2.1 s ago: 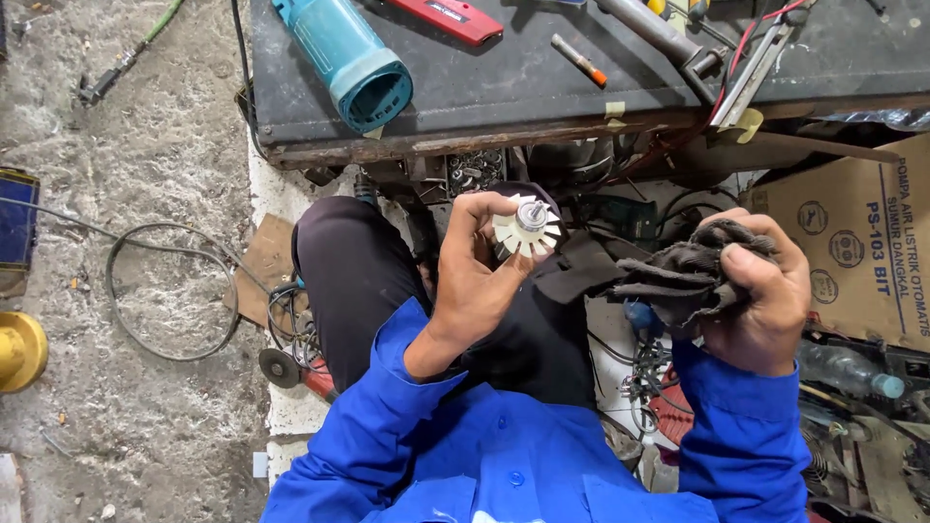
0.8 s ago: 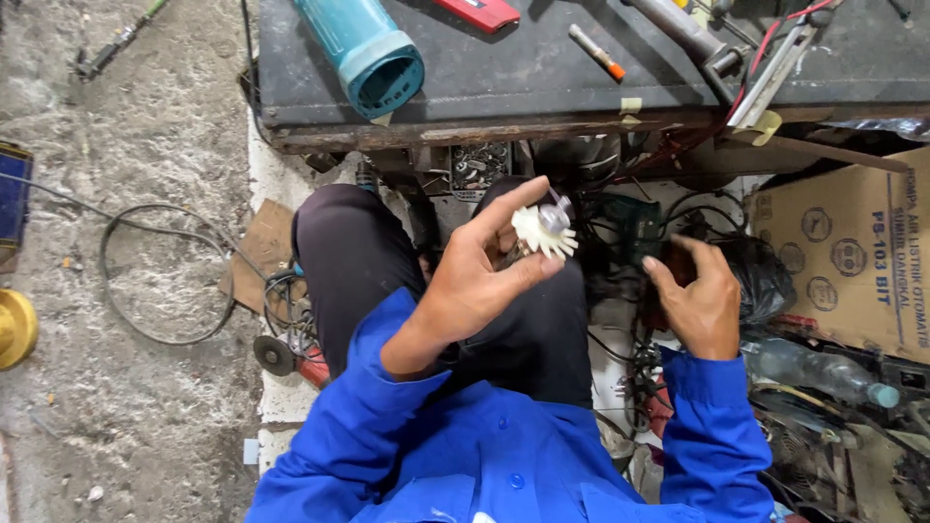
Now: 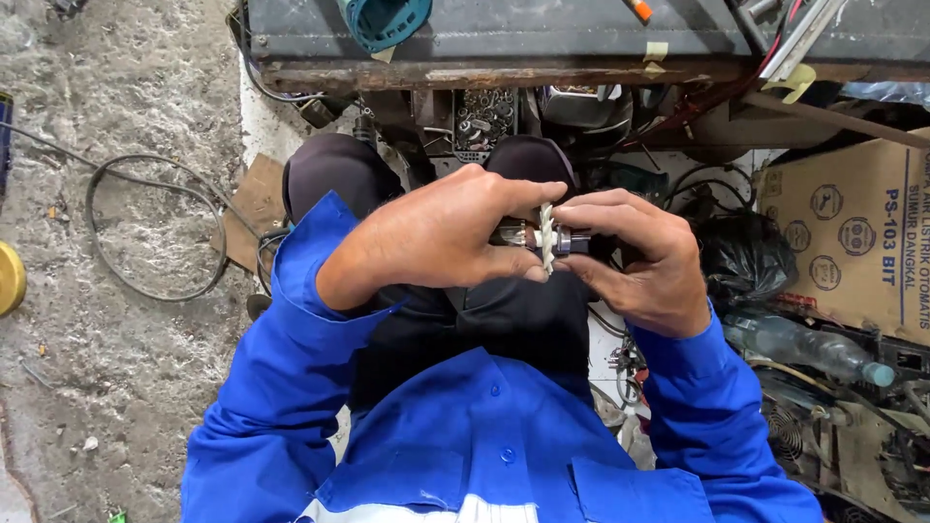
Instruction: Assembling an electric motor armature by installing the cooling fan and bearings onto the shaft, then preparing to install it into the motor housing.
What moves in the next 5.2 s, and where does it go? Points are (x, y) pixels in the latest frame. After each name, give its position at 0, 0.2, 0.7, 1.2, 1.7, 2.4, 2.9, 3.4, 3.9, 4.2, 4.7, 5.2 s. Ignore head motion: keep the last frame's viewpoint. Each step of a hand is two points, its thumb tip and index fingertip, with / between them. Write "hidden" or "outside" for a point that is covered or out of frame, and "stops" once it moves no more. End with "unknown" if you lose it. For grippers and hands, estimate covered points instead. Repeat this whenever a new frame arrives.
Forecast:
motor armature with white fan: (532, 237) (531, 236) (532, 235) (533, 232) (523, 242) (527, 247) (527, 249) (528, 248) (534, 250) (535, 248) (531, 244) (516, 98)
left hand: (549, 281)/(568, 202) (550, 280)/(569, 202) (554, 279)/(572, 198) (544, 273)/(564, 168) (542, 302)/(555, 188) (550, 307)/(553, 210) (547, 310)/(558, 209) (545, 308)/(559, 197) (533, 300)/(557, 182) (539, 302)/(561, 183) (541, 299)/(566, 177) (546, 126)/(539, 35)
right hand: (554, 259)/(557, 214) (554, 255)/(558, 215) (555, 253)/(558, 216) (558, 254)/(559, 215) (581, 261)/(588, 205) (546, 266)/(559, 232) (549, 270)/(559, 238) (552, 275)/(562, 225) (553, 269)/(556, 228) (554, 269)/(559, 229) (555, 269)/(559, 222) outside

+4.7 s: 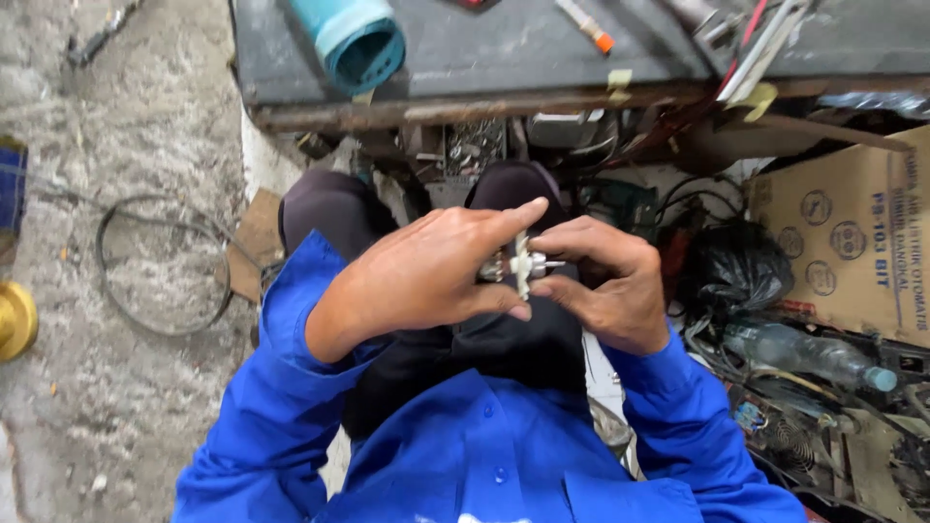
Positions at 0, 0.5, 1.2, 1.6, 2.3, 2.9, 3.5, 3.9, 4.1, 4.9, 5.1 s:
motor armature with white fan: (511, 266) (488, 130) (493, 78) (489, 82) (445, 119) (428, 190) (445, 211) (442, 226) (443, 228) (418, 214) (426, 215)
silver metal gear housing: hidden hidden hidden outside (703, 32) (558, 115) (504, 156) (487, 176) (480, 173) (448, 151) (453, 152)
left hand: (523, 318)/(540, 201) (516, 156)/(507, 71) (523, 94)/(492, 26) (523, 99)/(497, 28) (491, 102)/(482, 52) (436, 162)/(486, 79) (447, 189)/(489, 94) (447, 200)/(474, 105) (445, 195)/(462, 103) (333, 250)/(424, 97) (291, 228)/(426, 94)
right hand: (535, 289)/(537, 243) outside outside outside outside (615, 79)/(527, 58) (558, 145)/(518, 101) (543, 155)/(522, 92) (544, 171)/(555, 102) (437, 265)/(452, 201) (439, 258)/(455, 206)

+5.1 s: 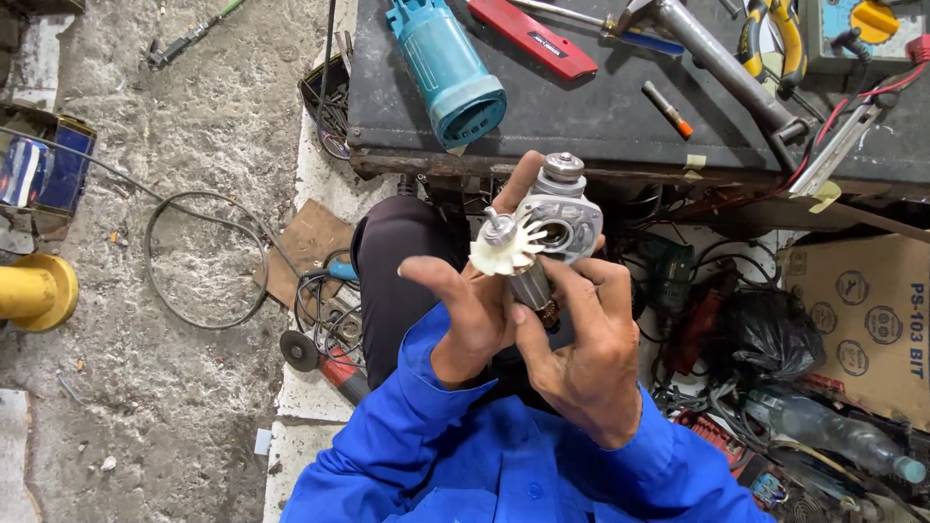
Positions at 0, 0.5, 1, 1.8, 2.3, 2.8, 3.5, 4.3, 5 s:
motor armature with white fan: (519, 266) (656, 295) (639, 283) (608, 289) (599, 286) (588, 296) (525, 279) (516, 276) (515, 275)
silver metal gear housing: (558, 215) (517, 218) (496, 220) (508, 229) (521, 236) (519, 248) (466, 242) (456, 240) (458, 240)
left hand: (407, 268)/(532, 156) (464, 216)/(478, 153) (480, 220)/(455, 160) (485, 217)/(477, 165) (520, 225)/(501, 170) (516, 223)/(503, 173) (455, 213)/(447, 177) (448, 217)/(444, 179) (447, 223)/(446, 187)
right hand: (520, 305)/(543, 259) (649, 347)/(609, 290) (655, 307)/(623, 290) (603, 314)/(616, 271) (592, 311)/(602, 272) (583, 320)/(591, 277) (520, 297)/(522, 259) (509, 291)/(510, 257) (507, 292)/(507, 259)

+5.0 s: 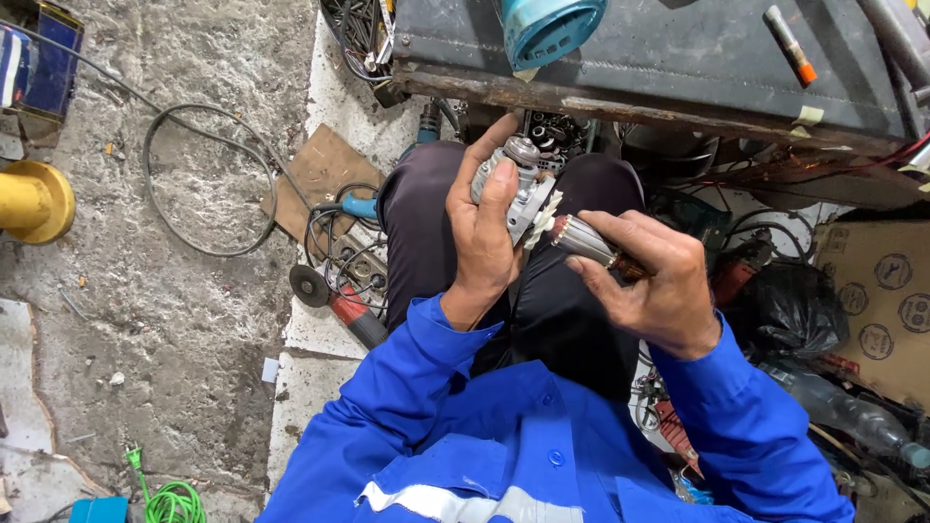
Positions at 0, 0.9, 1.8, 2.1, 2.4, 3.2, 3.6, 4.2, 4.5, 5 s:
motor armature with white fan: (580, 237) (582, 221) (587, 216) (587, 216) (580, 220) (583, 225) (581, 221) (587, 224) (574, 229) (604, 239)
silver metal gear housing: (517, 190) (509, 182) (507, 183) (508, 183) (502, 185) (506, 187) (502, 185) (506, 187) (513, 188) (551, 180)
left hand: (510, 169)/(509, 125) (491, 156)/(482, 118) (496, 161)/(483, 123) (494, 159)/(480, 119) (486, 160)/(477, 119) (485, 161)/(482, 119) (484, 162)/(480, 119) (487, 162)/(484, 117) (501, 166)/(492, 111) (552, 160)/(544, 128)
right hand: (568, 255)/(573, 217) (597, 244)/(612, 204) (615, 244)/(637, 202) (625, 241)/(643, 210) (673, 249)/(646, 199) (664, 246)/(684, 189) (621, 261)/(678, 196) (622, 263)/(665, 190) (560, 250)/(584, 192) (593, 256)/(594, 203)

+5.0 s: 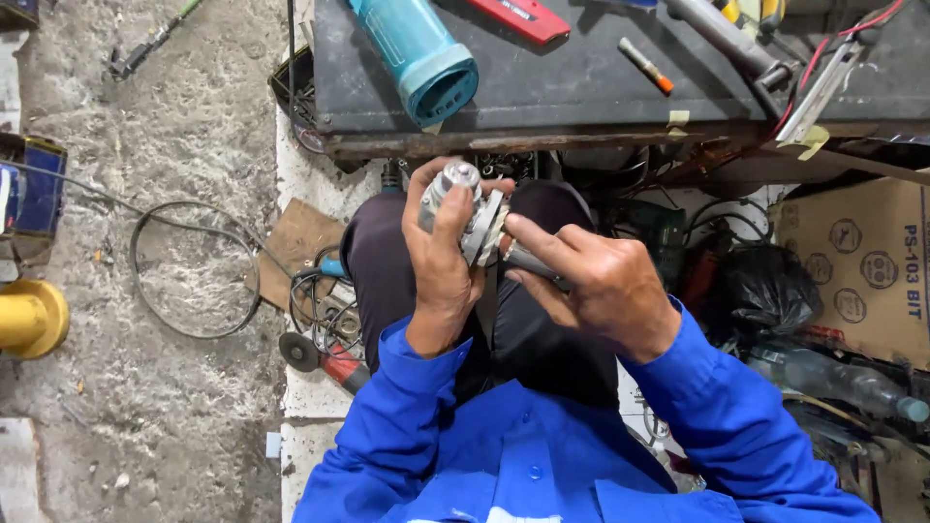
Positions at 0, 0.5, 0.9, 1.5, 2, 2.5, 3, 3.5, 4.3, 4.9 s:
motor armature with white fan: (525, 253) (544, 257) (553, 266) (592, 275) (649, 270) (700, 246) (733, 220) (730, 149) (727, 176) (729, 187)
silver metal gear housing: (468, 211) (489, 214) (494, 219) (470, 209) (515, 195) (577, 122) (632, 63) (643, 43) (697, 36) (691, 15)
left hand: (460, 194)/(455, 169) (481, 191)/(479, 171) (495, 198)/(492, 177) (448, 180)/(461, 162) (482, 158)/(514, 150) (580, 78)/(565, 56) outside outside outside outside
right hand: (521, 269)/(506, 223) (545, 276)/(529, 228) (561, 285)/(545, 235) (594, 296)/(589, 250) (625, 289)/(664, 239) (675, 272)/(717, 233) (705, 240)/(738, 210) (704, 168)/(729, 137) (704, 200)/(728, 176) (705, 209)/(731, 176)

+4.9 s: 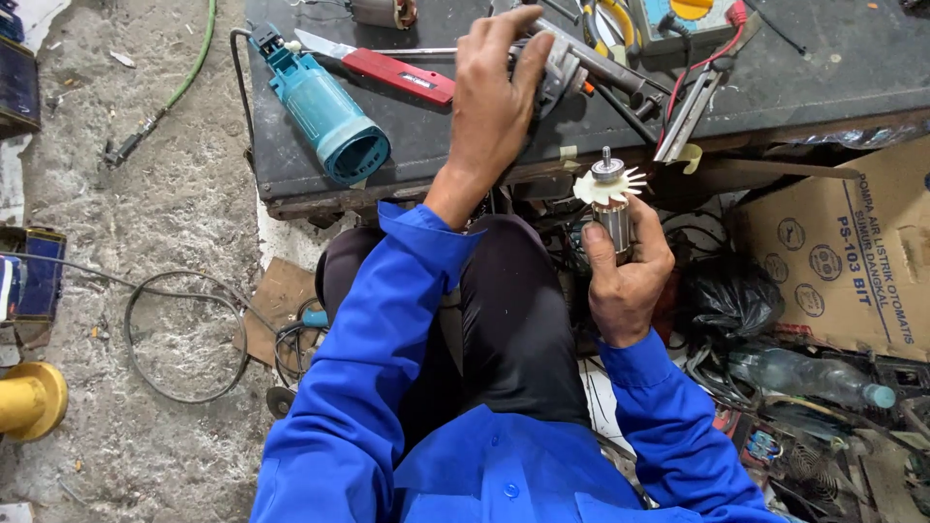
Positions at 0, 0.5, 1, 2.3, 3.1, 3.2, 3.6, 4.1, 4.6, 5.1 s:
motor armature with white fan: (610, 206) (608, 216) (496, 204) (407, 167) (407, 167) (407, 167) (409, 172) stops
silver metal gear housing: (555, 70) (538, 80) stops
left hand: (551, 46)/(543, 16) (491, 136)/(487, 92) (518, 222)/(527, 203) (432, 174)/(425, 156) (432, 171)/(427, 159) (433, 171)/(426, 157) (435, 174)/(427, 159) stops
right hand: (592, 227)/(613, 197) (597, 240)/(610, 209) (543, 233)/(528, 209) unknown

